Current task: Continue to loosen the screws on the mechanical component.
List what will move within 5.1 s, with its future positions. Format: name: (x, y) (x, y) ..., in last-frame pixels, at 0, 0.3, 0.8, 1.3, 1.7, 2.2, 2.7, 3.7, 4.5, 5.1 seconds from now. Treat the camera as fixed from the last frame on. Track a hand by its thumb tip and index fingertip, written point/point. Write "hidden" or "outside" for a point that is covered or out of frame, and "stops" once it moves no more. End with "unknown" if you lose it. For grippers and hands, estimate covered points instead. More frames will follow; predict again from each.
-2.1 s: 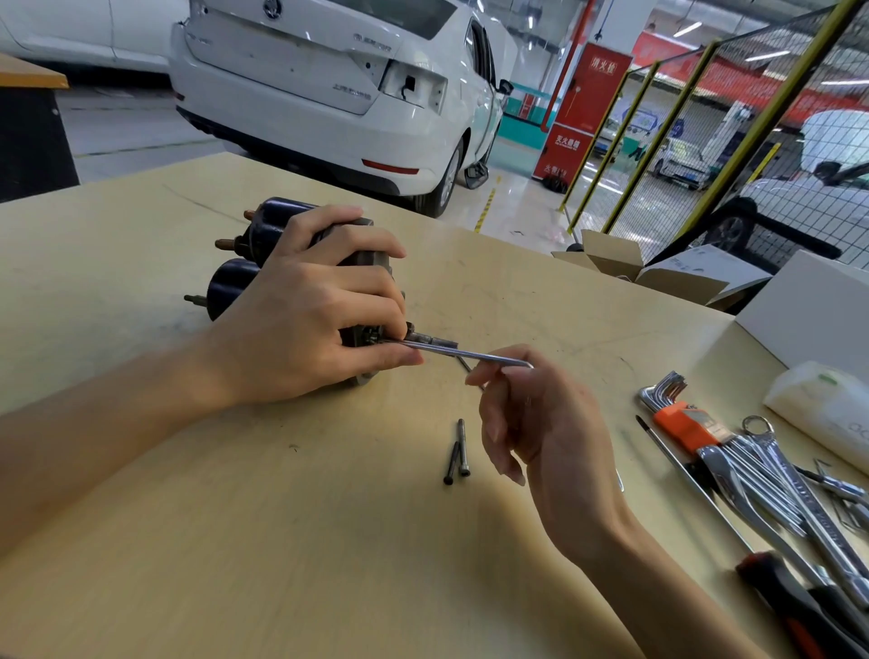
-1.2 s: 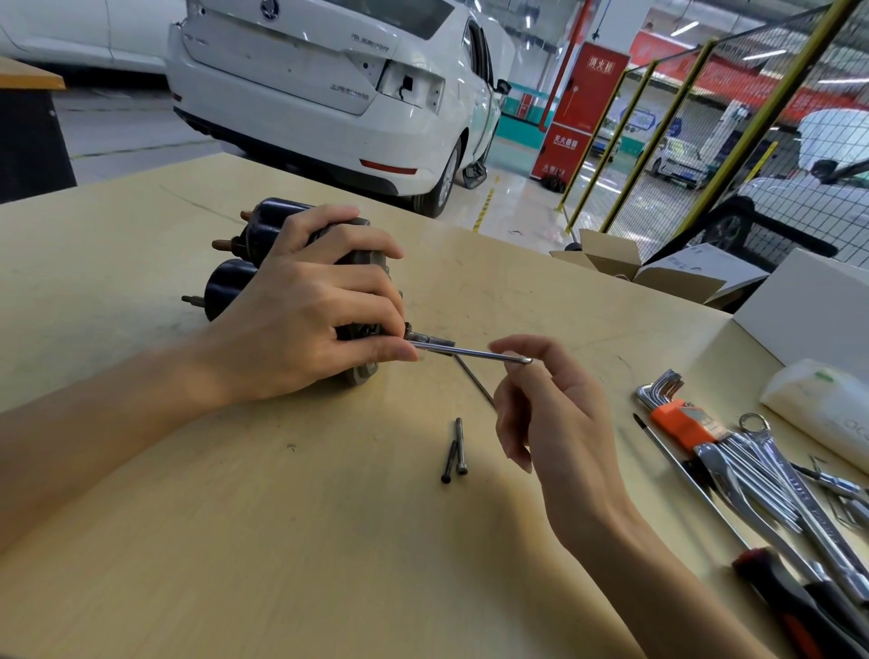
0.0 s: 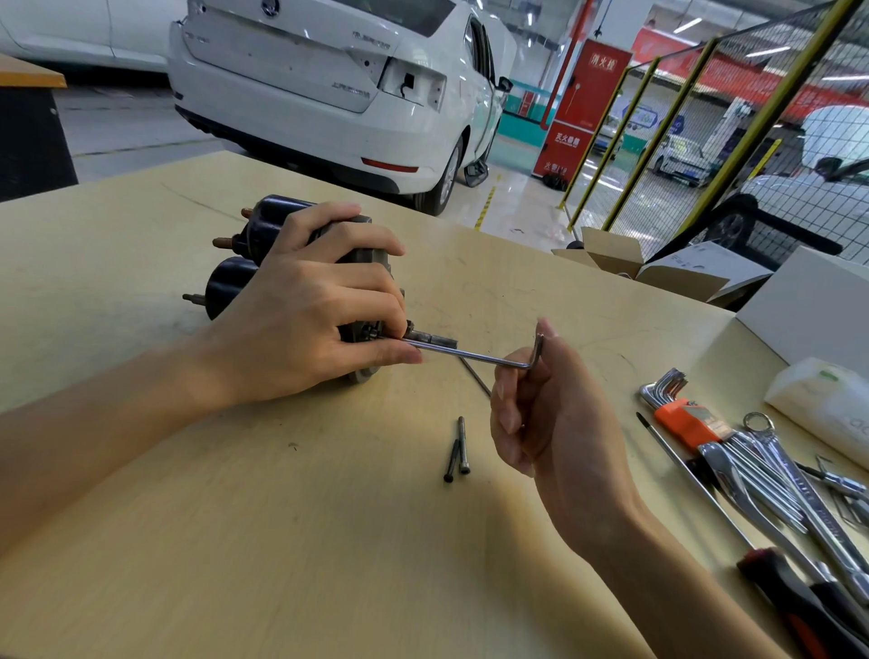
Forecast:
right hand: (535, 320)/(508, 401) (523, 335)/(503, 399) (507, 365)/(496, 402) (503, 387)/(481, 405) (502, 385)/(476, 399) (514, 374)/(465, 379) (515, 352)/(485, 342) (530, 323)/(492, 414) (497, 375)/(478, 405) (513, 380)/(470, 385)

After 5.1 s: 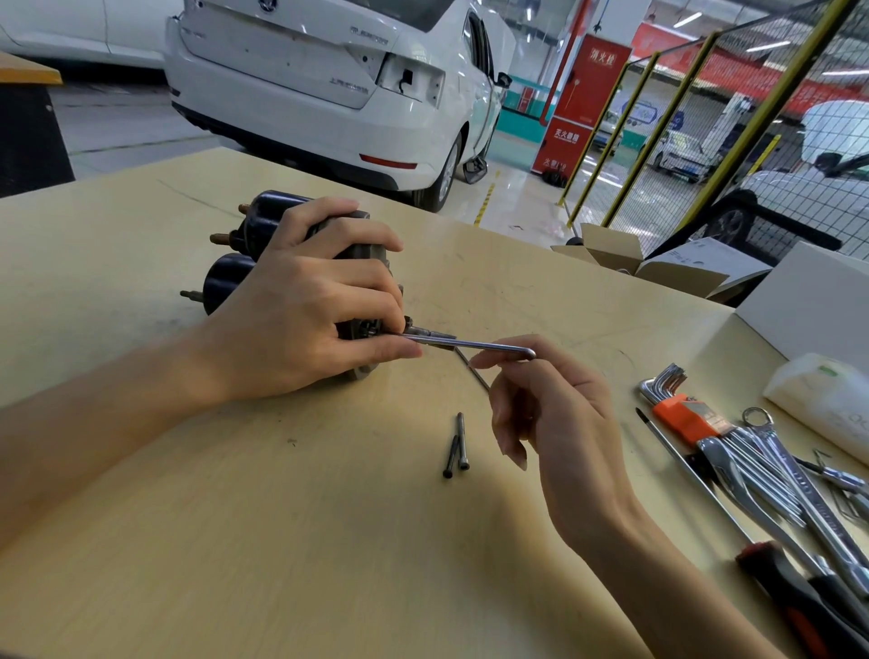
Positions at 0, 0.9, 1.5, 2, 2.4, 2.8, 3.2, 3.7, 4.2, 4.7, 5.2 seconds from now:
right hand: (513, 376)/(470, 380) (517, 367)/(481, 358) (522, 334)/(486, 375) (531, 318)/(499, 393) (527, 319)/(495, 396) (518, 332)/(488, 398) (503, 373)/(490, 405) (499, 393)/(485, 406) (510, 381)/(468, 388) (525, 363)/(487, 351) (529, 333)/(520, 396)

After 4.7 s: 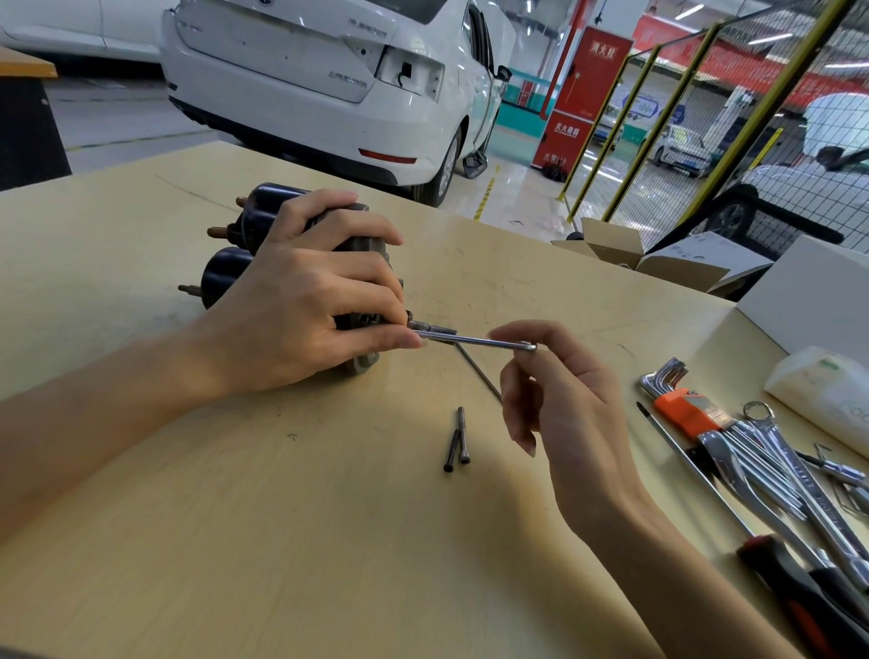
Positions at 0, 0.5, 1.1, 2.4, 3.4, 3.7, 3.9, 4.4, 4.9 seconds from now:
right hand: (525, 357)/(487, 345) (529, 326)/(520, 389) (517, 324)/(509, 405) (520, 358)/(490, 338) (526, 318)/(517, 402) (508, 367)/(480, 411) (505, 378)/(471, 404) (508, 358)/(466, 359) (519, 338)/(493, 361)

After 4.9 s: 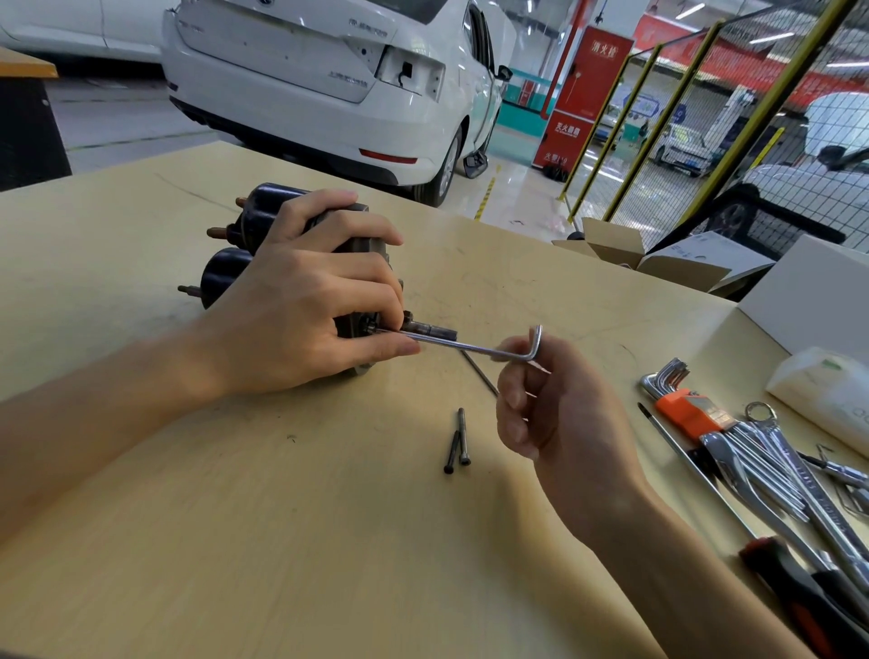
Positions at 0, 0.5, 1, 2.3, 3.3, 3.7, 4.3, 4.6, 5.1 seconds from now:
right hand: (520, 339)/(494, 362) (510, 338)/(495, 394) (506, 374)/(476, 377) (494, 372)/(475, 366) (502, 373)/(475, 337) (524, 344)/(491, 343) (531, 315)/(496, 386) stops

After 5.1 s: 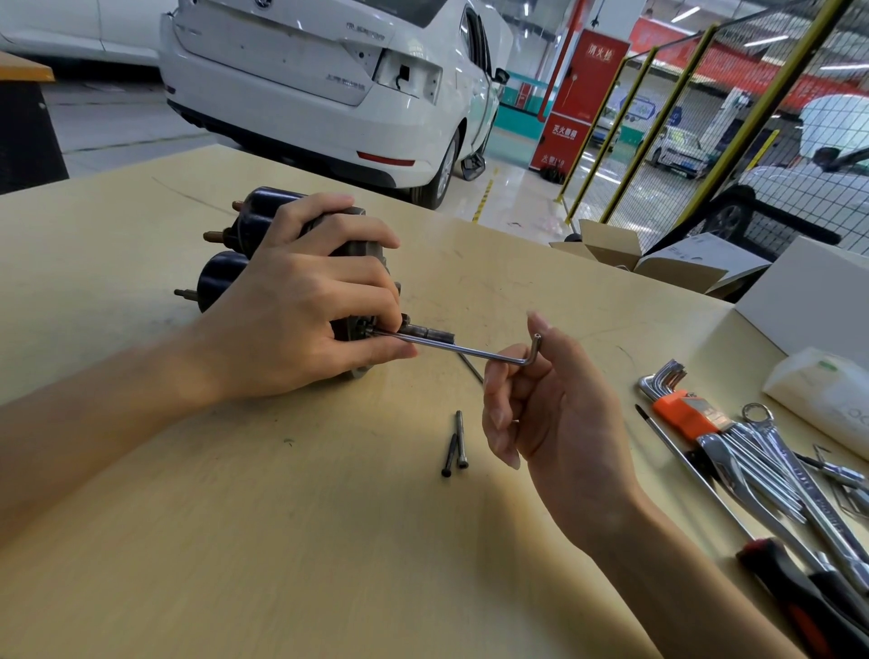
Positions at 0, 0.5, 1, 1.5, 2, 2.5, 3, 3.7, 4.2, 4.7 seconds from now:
right hand: (526, 319)/(494, 394) (521, 323)/(519, 410) (504, 354)/(497, 408) (501, 383)/(465, 395) (501, 386)/(462, 391) (503, 378)/(460, 381) (496, 376)/(454, 383) (493, 374)/(452, 385) (492, 372)/(451, 382) (493, 372)/(451, 372)

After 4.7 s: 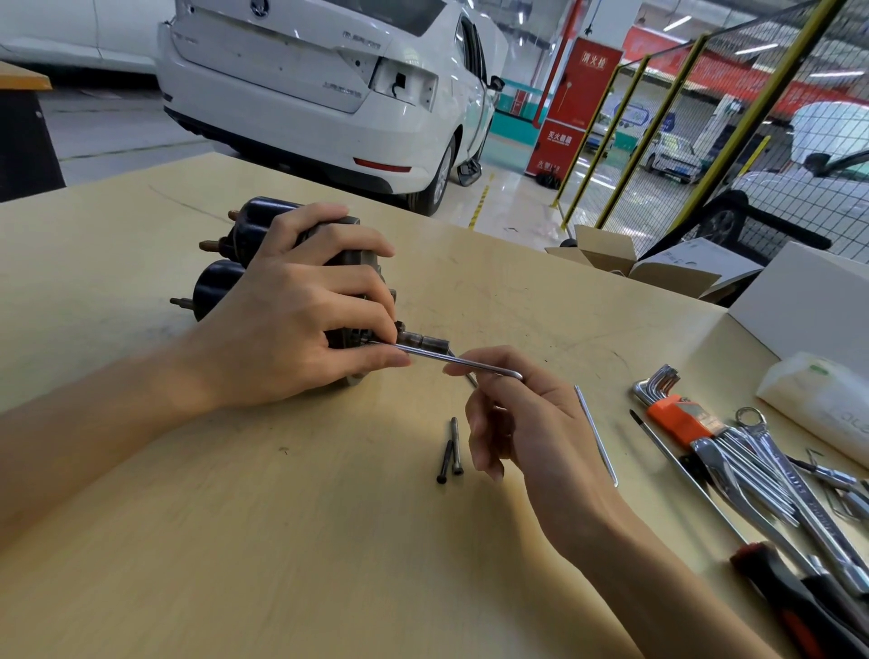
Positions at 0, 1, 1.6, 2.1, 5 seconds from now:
black and gray starter motor: (299, 291) (300, 291) (301, 291) (300, 292) (231, 368)
right hand: (487, 378)/(446, 379) (525, 322)/(471, 431) (517, 323)/(481, 386) (502, 380)/(456, 387) (469, 355)/(462, 419)

